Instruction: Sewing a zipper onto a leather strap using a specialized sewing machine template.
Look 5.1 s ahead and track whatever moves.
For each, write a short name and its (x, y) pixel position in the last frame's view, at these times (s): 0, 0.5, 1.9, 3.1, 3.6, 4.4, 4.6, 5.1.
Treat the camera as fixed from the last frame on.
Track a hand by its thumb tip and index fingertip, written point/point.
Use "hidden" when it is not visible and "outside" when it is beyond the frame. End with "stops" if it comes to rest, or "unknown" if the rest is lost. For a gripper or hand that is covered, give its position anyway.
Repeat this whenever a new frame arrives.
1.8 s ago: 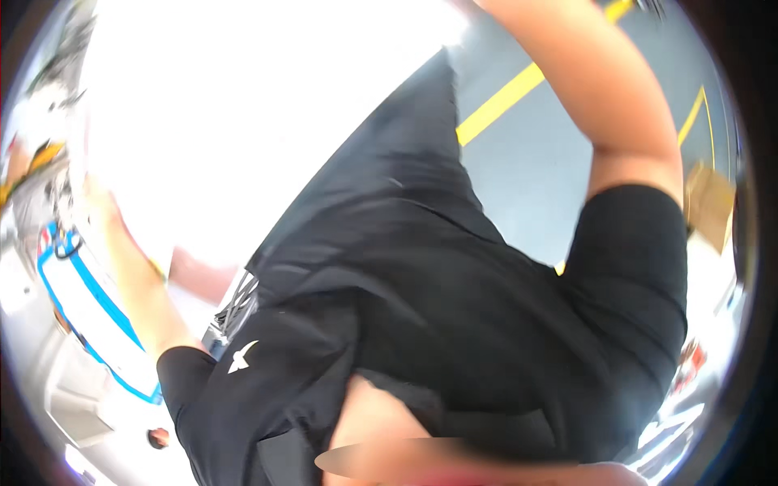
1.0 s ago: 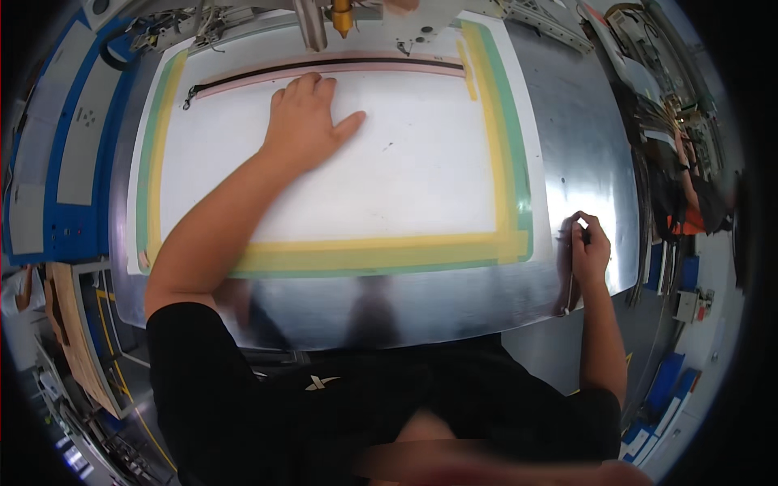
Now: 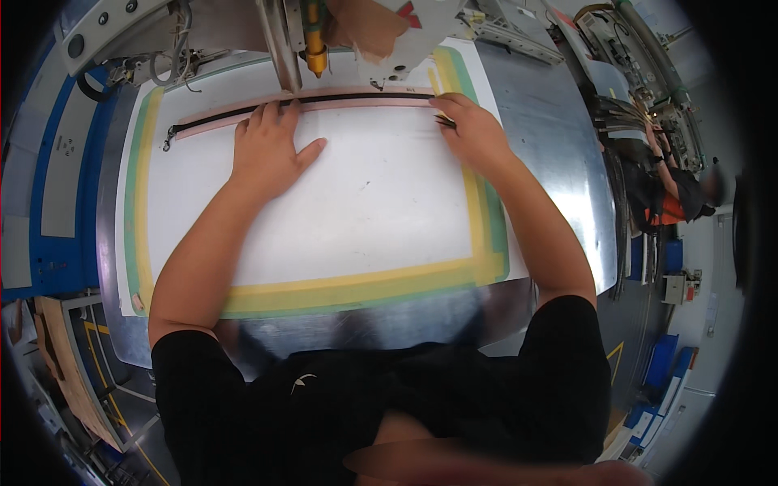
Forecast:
black leather strap with metal clasp: (301, 100) (305, 100) (386, 88) (482, 97) (431, 94) (446, 94) (443, 93) (451, 93)
black thread snips on a cord: (446, 122) (435, 127) (524, 128) (525, 69) (417, 57) hidden hidden hidden
white template board with taped border: (316, 185) (315, 192) (399, 177) (455, 172) stops
left hand: (313, 142)/(292, 102) (305, 149)/(287, 105) (289, 148)/(273, 107) (429, 149)/(414, 104) (435, 151)/(422, 103) (430, 151)/(422, 103) stops
right hand: (445, 125)/(435, 105) (436, 130)/(428, 106) (517, 127)/(512, 106) (515, 71)/(516, 57) (425, 66)/(423, 58) (423, 54)/(417, 48) (411, 52)/(408, 51) (425, 55)/(419, 49)

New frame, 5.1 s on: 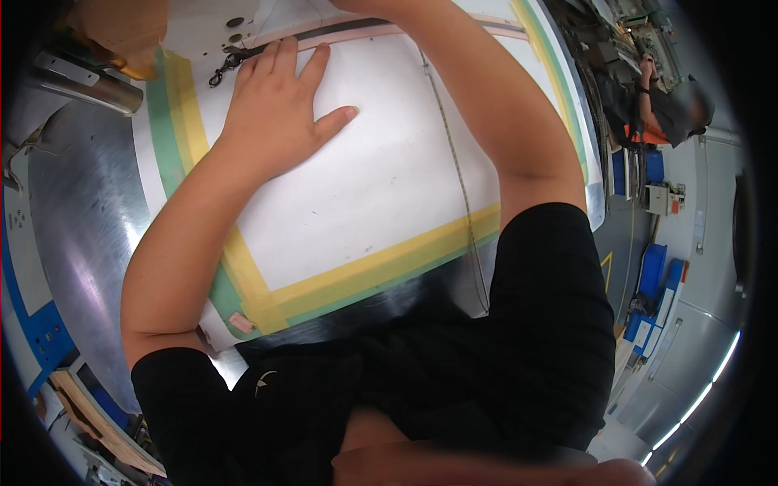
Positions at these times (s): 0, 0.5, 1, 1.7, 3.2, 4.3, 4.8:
black leather strap with metal clasp: (362, 23) (319, 29) (396, 20) (424, 17) (356, 25) (410, 21) (412, 20)
black thread snips on a cord: hidden hidden hidden hidden outside (546, 6) (563, 34)
right hand: outside (290, 1)/outside outside outside (340, 5)/outside (532, 8)/(531, 11) (549, 39)/(553, 43)

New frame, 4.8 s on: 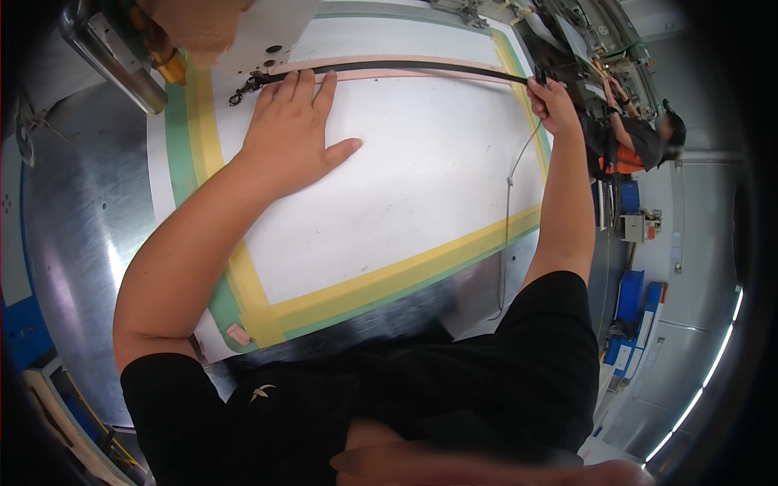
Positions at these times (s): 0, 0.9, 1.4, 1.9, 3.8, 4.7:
black leather strap with metal clasp: (407, 64) (436, 63) (394, 64) (398, 63) (425, 65) (263, 78)
black thread snips on a cord: (540, 77) (341, 31) hidden hidden (354, 65) (294, 57)
left hand: (349, 137)/(330, 76) (342, 124)/(323, 69) (328, 124)/(305, 71) (321, 121)/(307, 68) (287, 150)/(268, 103) (254, 113)/(233, 106)
right hand: (527, 82)/(530, 85) (322, 66)/(352, 50) (418, 63)/(434, 62) (501, 78)/(527, 82) (348, 69)/(338, 60) (284, 77)/(272, 57)

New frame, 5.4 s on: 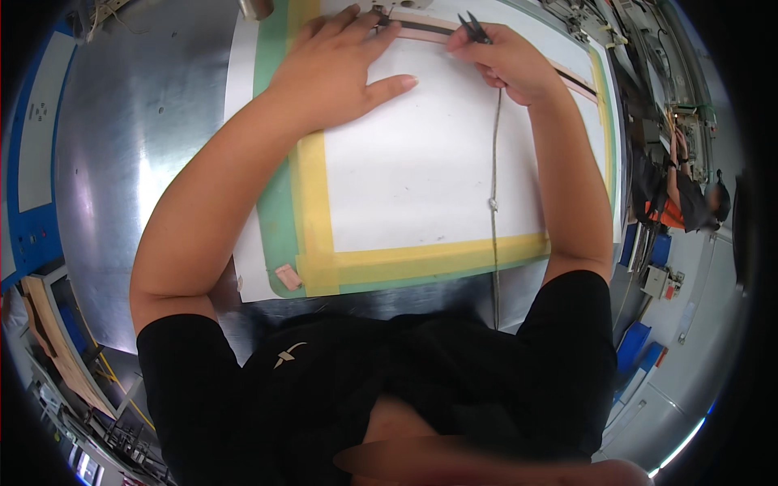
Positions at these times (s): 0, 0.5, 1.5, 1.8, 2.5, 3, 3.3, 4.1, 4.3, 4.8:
black leather strap with metal clasp: (438, 28) (439, 33) (512, 55) (503, 51) (512, 53) (493, 49) (484, 46) (504, 49) (501, 49) (494, 46)
black thread snips on a cord: (475, 30) (479, 33) (401, 52) (415, 55) (446, 62) (501, 72) (482, 68) (418, 57) stops
left hand: (399, 78)/(394, 25) (334, 56)/(322, 32) (351, 65)/(356, 19) (350, 65)/(353, 18) (357, 68)/(358, 20) (352, 67)/(356, 19) (358, 71)/(360, 21) (370, 70)/(366, 22) (368, 70)/(364, 22) unknown
right hand: (459, 51)/(450, 48) (457, 50)/(450, 49) (427, 60)/(407, 42) (546, 90)/(530, 66) (473, 68)/(460, 54) (516, 77)/(499, 56) (588, 107)/(580, 90) (436, 58)/(421, 34) (431, 57)/(412, 33) (435, 56)/(411, 30)

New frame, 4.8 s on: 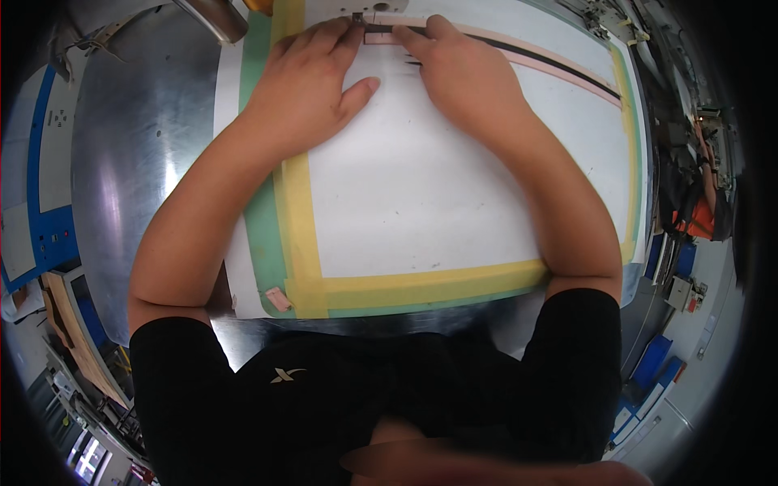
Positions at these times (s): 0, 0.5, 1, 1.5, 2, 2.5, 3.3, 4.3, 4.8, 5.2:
black leather strap with metal clasp: (501, 45) (500, 47) (499, 47) (506, 47) (519, 49) (520, 49) (479, 36) (450, 34) (462, 35) (383, 33)
black thread snips on a cord: (415, 60) (416, 62) (417, 62) (415, 58) (417, 55) (445, 55) (494, 64) (532, 75) (503, 69) (521, 77)
white template board with taped border: (456, 152) (456, 152) (456, 152) (457, 148) (465, 138) (450, 133) (448, 138) (429, 139) (419, 140) (411, 142)
right hand: (437, 61)/(409, 33) (434, 62)/(408, 36) (437, 62)/(408, 36) (436, 58)/(409, 33) (437, 56)/(414, 32) (472, 60)/(445, 35) (518, 70)/(494, 45) (551, 81)/(528, 57) (521, 75)/(502, 51) (539, 82)/(519, 59)

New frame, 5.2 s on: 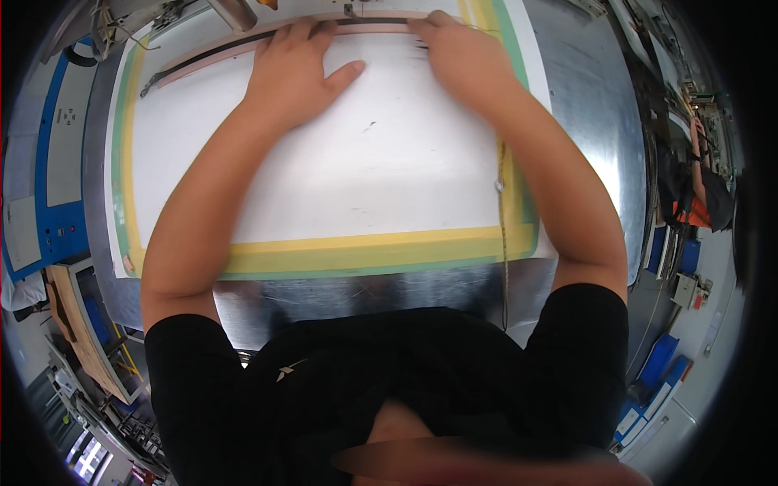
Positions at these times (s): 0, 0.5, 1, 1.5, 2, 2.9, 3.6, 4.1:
black leather strap with metal clasp: (261, 36) (274, 37) (280, 40) (275, 43) (244, 54) (214, 55) (229, 175) (211, 194)
black thread snips on a cord: (423, 45) (449, 51) (443, 53) (444, 58) (425, 60) (428, 63) (389, 54) (387, 53)
white template board with taped border: (314, 131) (311, 135) (301, 134) (287, 135) (287, 144) (282, 139) stops
left hand: (352, 65)/(329, 24) (373, 67)/(349, 26) (410, 72)/(386, 28) (405, 74)/(386, 31) (144, 100)/(132, 101) (61, 113)/(69, 115) (133, 309)/(145, 309) (104, 318)/(108, 307)
right hand: (443, 45)/(421, 27) (470, 54)/(445, 35) (457, 55)/(438, 40) (450, 59)/(432, 44) (434, 59)/(414, 44) (433, 63)/(417, 47) (403, 64)/(395, 50) (385, 62)/(376, 43)

